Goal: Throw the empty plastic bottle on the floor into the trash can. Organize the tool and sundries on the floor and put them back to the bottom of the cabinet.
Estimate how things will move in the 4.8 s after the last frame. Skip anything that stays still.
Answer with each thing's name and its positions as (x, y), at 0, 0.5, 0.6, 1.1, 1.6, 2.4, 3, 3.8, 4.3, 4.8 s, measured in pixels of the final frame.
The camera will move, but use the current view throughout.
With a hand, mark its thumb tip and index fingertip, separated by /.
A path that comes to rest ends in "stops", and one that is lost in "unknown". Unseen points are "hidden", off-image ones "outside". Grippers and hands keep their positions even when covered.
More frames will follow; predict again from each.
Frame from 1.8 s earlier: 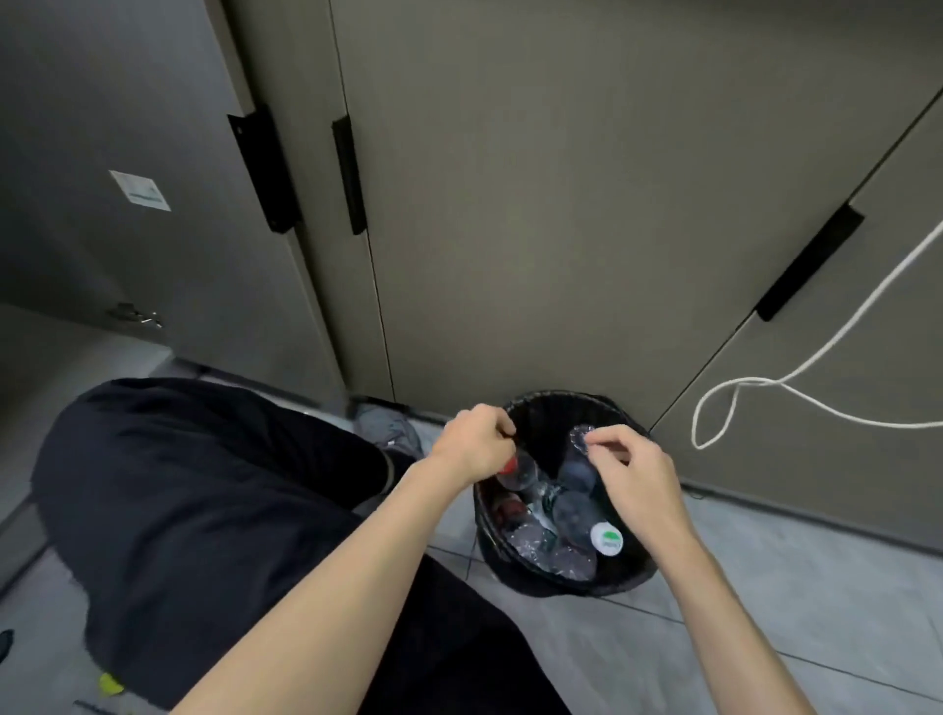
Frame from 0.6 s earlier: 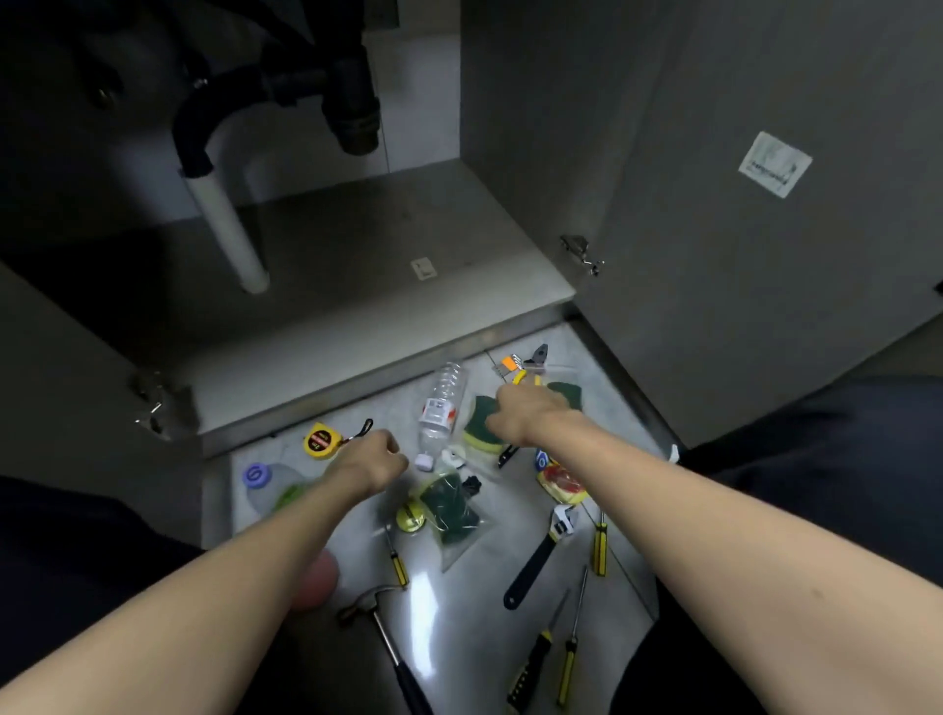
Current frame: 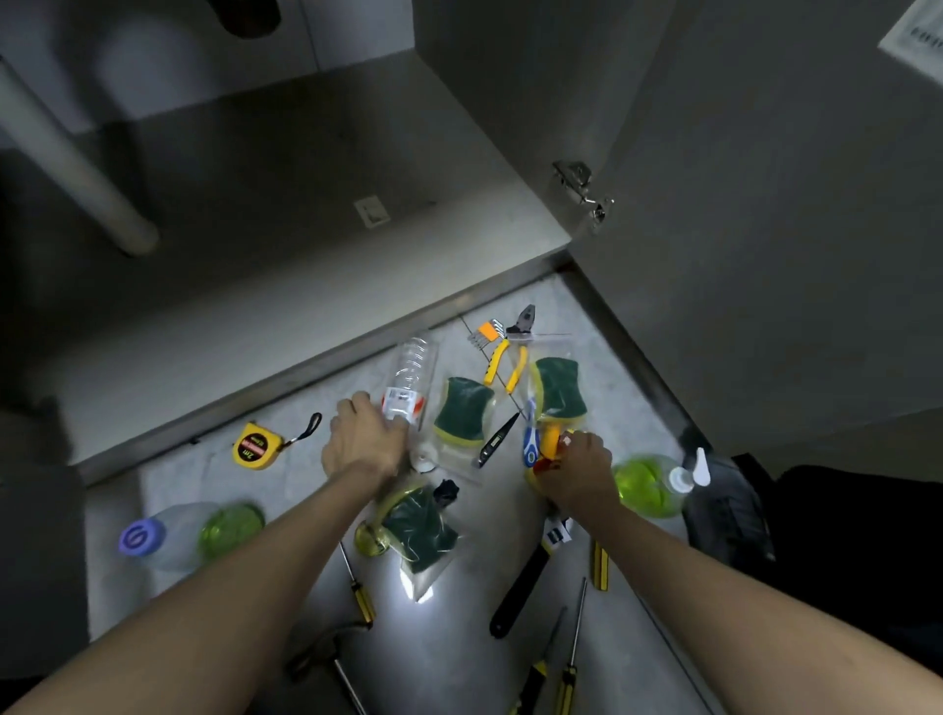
empty clear bottle with red and white label: (407, 383) (396, 386) (390, 382) (401, 406) (335, 235) outside outside hidden hidden hidden
red and yellow snack wrapper: (545, 469) (546, 464) (546, 462) (531, 433) (521, 166) outside outside hidden hidden hidden
long yellow flathead screwdriver: (600, 556) (600, 556) (600, 556) (600, 556) (600, 556) (600, 556) (600, 556) (600, 556) (600, 556) (558, 548)
left hand: (401, 414)/(368, 402) (417, 416)/(379, 419) (405, 411)/(367, 412) (389, 446)/(342, 405) (246, 301)/(242, 312) unknown
right hand: (539, 464)/(566, 450) (534, 469)/(582, 443) (535, 468)/(582, 448) (552, 428)/(548, 439) (564, 69)/(599, 121) outside outside outside (433, 430)/(450, 430) (571, 575)/(568, 554)

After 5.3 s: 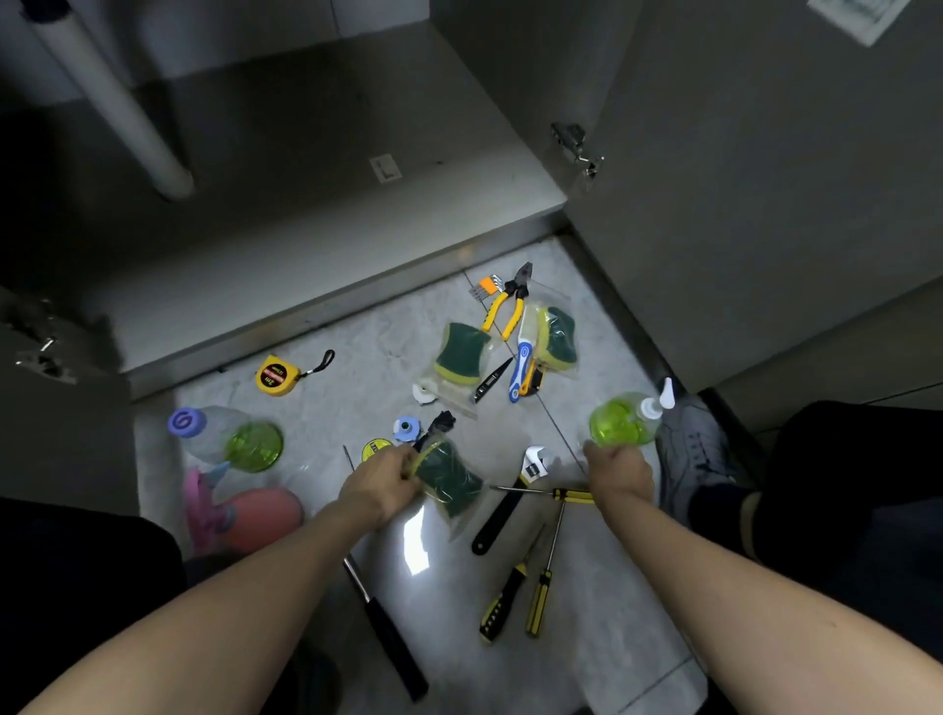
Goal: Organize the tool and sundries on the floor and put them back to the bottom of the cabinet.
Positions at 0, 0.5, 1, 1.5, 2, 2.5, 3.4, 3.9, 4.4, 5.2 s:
green soap bottle with white pump: (625, 420) (612, 410) (485, 363) (476, 379) (448, 338) (389, 314) stops
pink spray bottle: (250, 517) (250, 517) (272, 528) (348, 471) (350, 340) (337, 331) stops
purple-capped bottle of green liquid: (230, 438) (230, 438) (230, 438) (230, 438) (230, 438) (230, 438) (340, 409) (365, 386) (439, 275) (430, 285)
green sponge in plastic bag: (446, 475) (439, 489) (439, 489) (439, 489) (439, 489) (439, 489) (439, 489) (439, 489) (439, 489) (425, 494)
left hand: (412, 476)/(412, 475) (394, 485)/(385, 476) (253, 502)/(207, 474) (311, 446)/(310, 426) (326, 316)/(326, 305) (301, 287)/(281, 268) (345, 387)/(321, 381) (307, 368)/(314, 385) (339, 440)/(332, 448) (379, 607)/(365, 609)
right hand: (590, 444)/(597, 458) (636, 387)/(644, 388) (514, 328)/(515, 329) (480, 338)/(481, 335) (442, 289)/(436, 302) (391, 275)/(382, 278) (401, 408)/(397, 385) (356, 398)/(370, 362) (425, 276)/(458, 257) (428, 487)/(434, 481)

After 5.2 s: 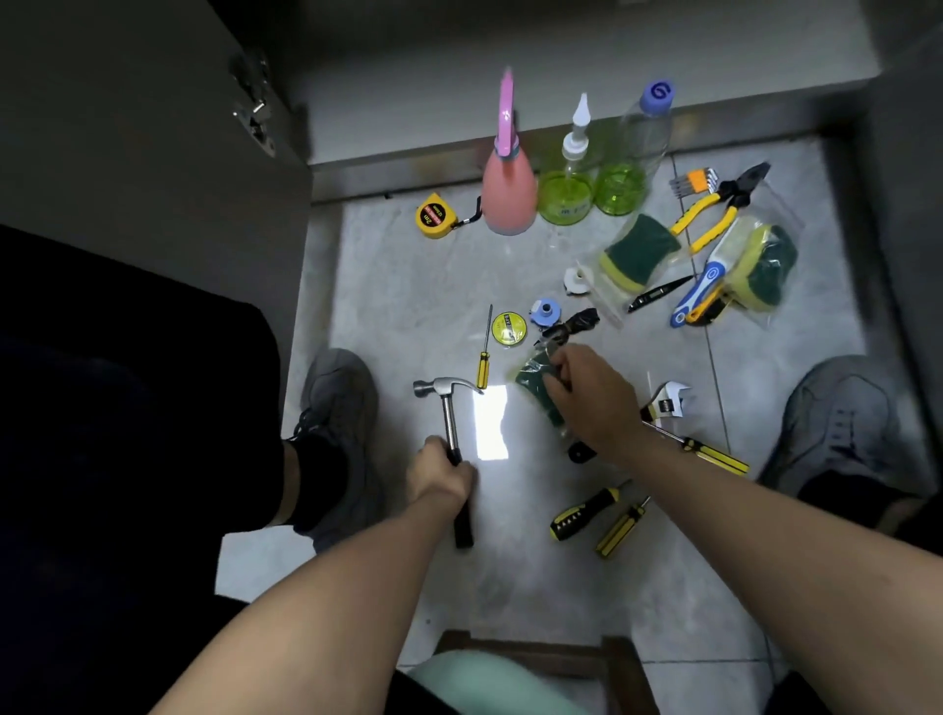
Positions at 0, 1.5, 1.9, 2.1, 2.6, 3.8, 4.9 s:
claw hammer with black grip: (452, 447) (418, 380) (419, 372) (420, 375) (419, 391) (416, 378) (416, 378)
adjustable wrench with black handle: (648, 413) (651, 412) (657, 364) (563, 357) (451, 394) (457, 413) (457, 413)
yellow-handled pliers: (721, 205) (721, 205) (721, 205) (721, 205) (721, 205) (721, 205) (699, 227)
green sponge in plastic bag: (542, 383) (551, 382) (551, 382) (551, 382) (551, 382) (644, 332) (652, 360)
left hand: (465, 463)/(452, 459) (420, 393)/(422, 393) (416, 393)/(419, 390) (425, 404)/(424, 395) (415, 440)/(423, 421) (541, 309)/(542, 284) (539, 281)/(550, 266)
right hand: (551, 377)/(559, 374) (621, 421)/(644, 444) (647, 385)/(626, 403) (569, 387)/(561, 407) (456, 417)/(473, 422) (635, 355)/(659, 323) (693, 194)/(773, 165)

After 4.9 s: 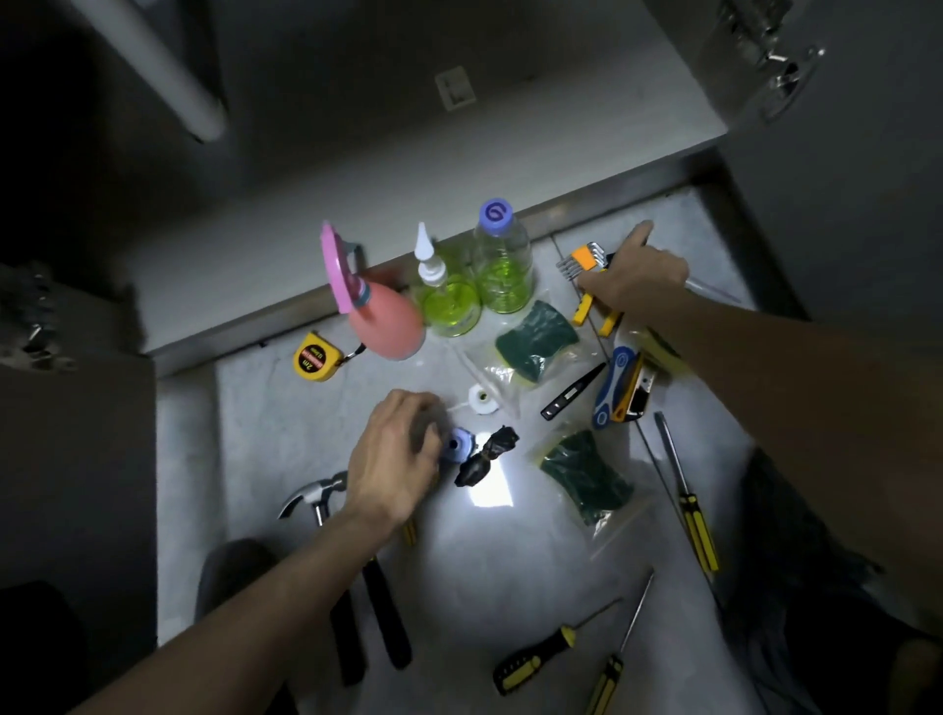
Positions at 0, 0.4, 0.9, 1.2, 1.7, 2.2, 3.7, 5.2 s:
yellow-handled pliers: (600, 302) (594, 280) (501, 559) (532, 569) (621, 570) (436, 568) (421, 562) (421, 562)
green sponge in plastic bag: (585, 475) (585, 475) (585, 475) (585, 475) (585, 475) (585, 475) (645, 280) (665, 220)
green and yellow sponge in plastic bag: (663, 351) (663, 351) (663, 351) (663, 351) (663, 351) (663, 351) hidden (701, 286)
small yellow screwdriver: (411, 529) (411, 529) (396, 503) (388, 482) (536, 596) (543, 582) stops
left hand: (429, 429)/(438, 406) (396, 519)/(385, 504) (405, 515)/(392, 524) (394, 497)/(391, 500) (524, 603)/(520, 609) (346, 617)/(344, 613) (533, 375)/(525, 344) (632, 404)/(616, 401)
right hand: (582, 273)/(654, 226) (578, 265)/(620, 257) (484, 562)/(489, 532) (508, 571)/(517, 522) (597, 567)/(625, 514) (418, 580)/(442, 531) (616, 301)/(659, 272) (723, 324)/(712, 286)

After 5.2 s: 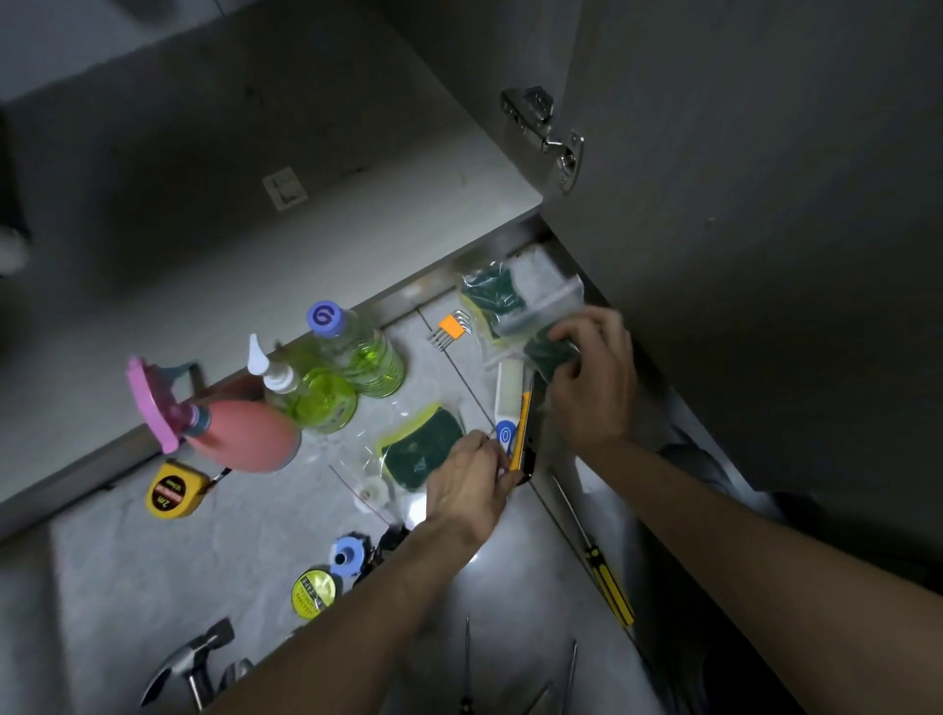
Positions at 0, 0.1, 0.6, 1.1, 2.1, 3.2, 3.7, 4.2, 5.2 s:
green and yellow sponge in plastic bag: (420, 447) (420, 447) (401, 422) (385, 414) (533, 285) (509, 293) (507, 303) stops
green and yellow sponge in plastic bag: (548, 345) (528, 325) (521, 322) (515, 319) (515, 319) hidden hidden hidden hidden
small yellow screwdriver: (467, 686) (467, 686) (467, 686) (467, 686) (467, 686) (467, 686) (467, 686) (465, 692) outside
yellow and silver utility knife: (525, 431) (525, 431) (525, 431) (525, 431) (525, 431) (525, 431) (525, 431) (525, 431) (547, 480)
left hand: (519, 467)/(504, 467) (517, 469)/(502, 466) (444, 482)/(454, 453) (389, 474)/(385, 430) (492, 318)/(514, 306) (372, 524)/(397, 494) (290, 679)/(290, 666) outside outside
right hand: (575, 377)/(555, 346) (560, 358)/(535, 326) (464, 302)/(455, 292) (461, 363)/(442, 327) (530, 532)/(528, 546) (515, 302)/(558, 313) (480, 511)/(493, 533) outside (531, 524)/(551, 518)

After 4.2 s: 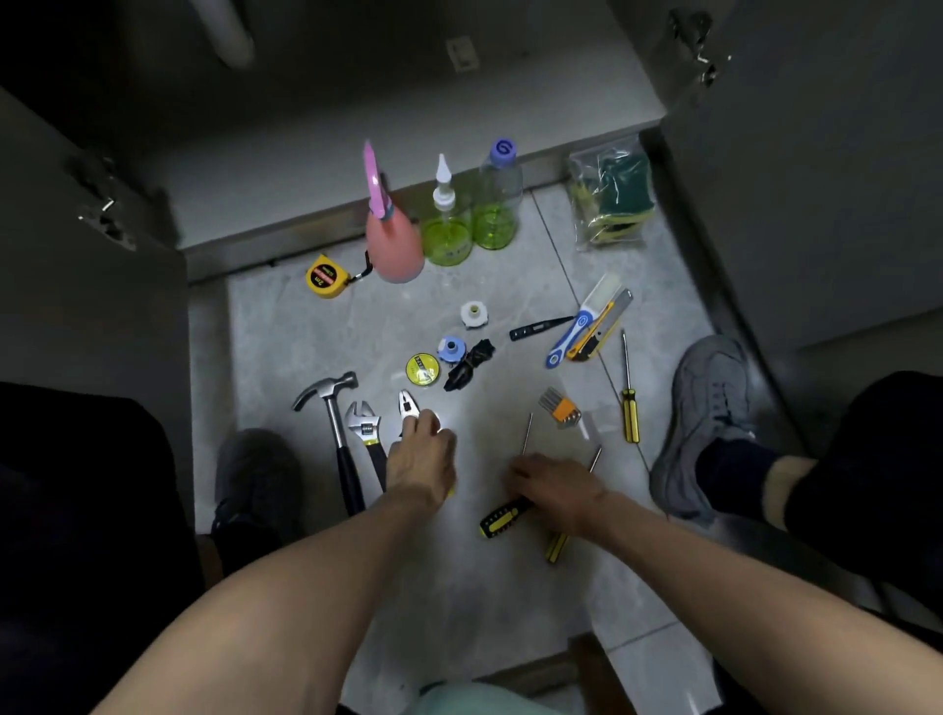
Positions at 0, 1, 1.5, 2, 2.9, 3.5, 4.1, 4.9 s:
screwdriver with thick black and yellow grip: (508, 513) (508, 513) (508, 513) (508, 513) (556, 467) (476, 442) (480, 460) (480, 460)
long yellow Phillips screwdriver: (566, 528) (566, 528) (566, 528) (566, 528) (566, 506) (535, 434) (485, 446) (502, 462)
yellow and silver utility knife: (601, 324) (611, 332) (448, 440) stops
left hand: (444, 470)/(447, 451) (445, 439)/(406, 437) (409, 446)/(395, 453) (403, 423)/(393, 425) (545, 488)/(529, 476) (494, 467)/(476, 490) (453, 447)/(451, 464) (546, 395)/(548, 392)
right hand: (533, 497)/(512, 483) (590, 360)/(603, 364) (456, 469)/(470, 473) (465, 462)/(481, 474) (566, 513)/(580, 514) (531, 446)/(540, 444) (483, 448)/(497, 456) (623, 415)/(628, 422)

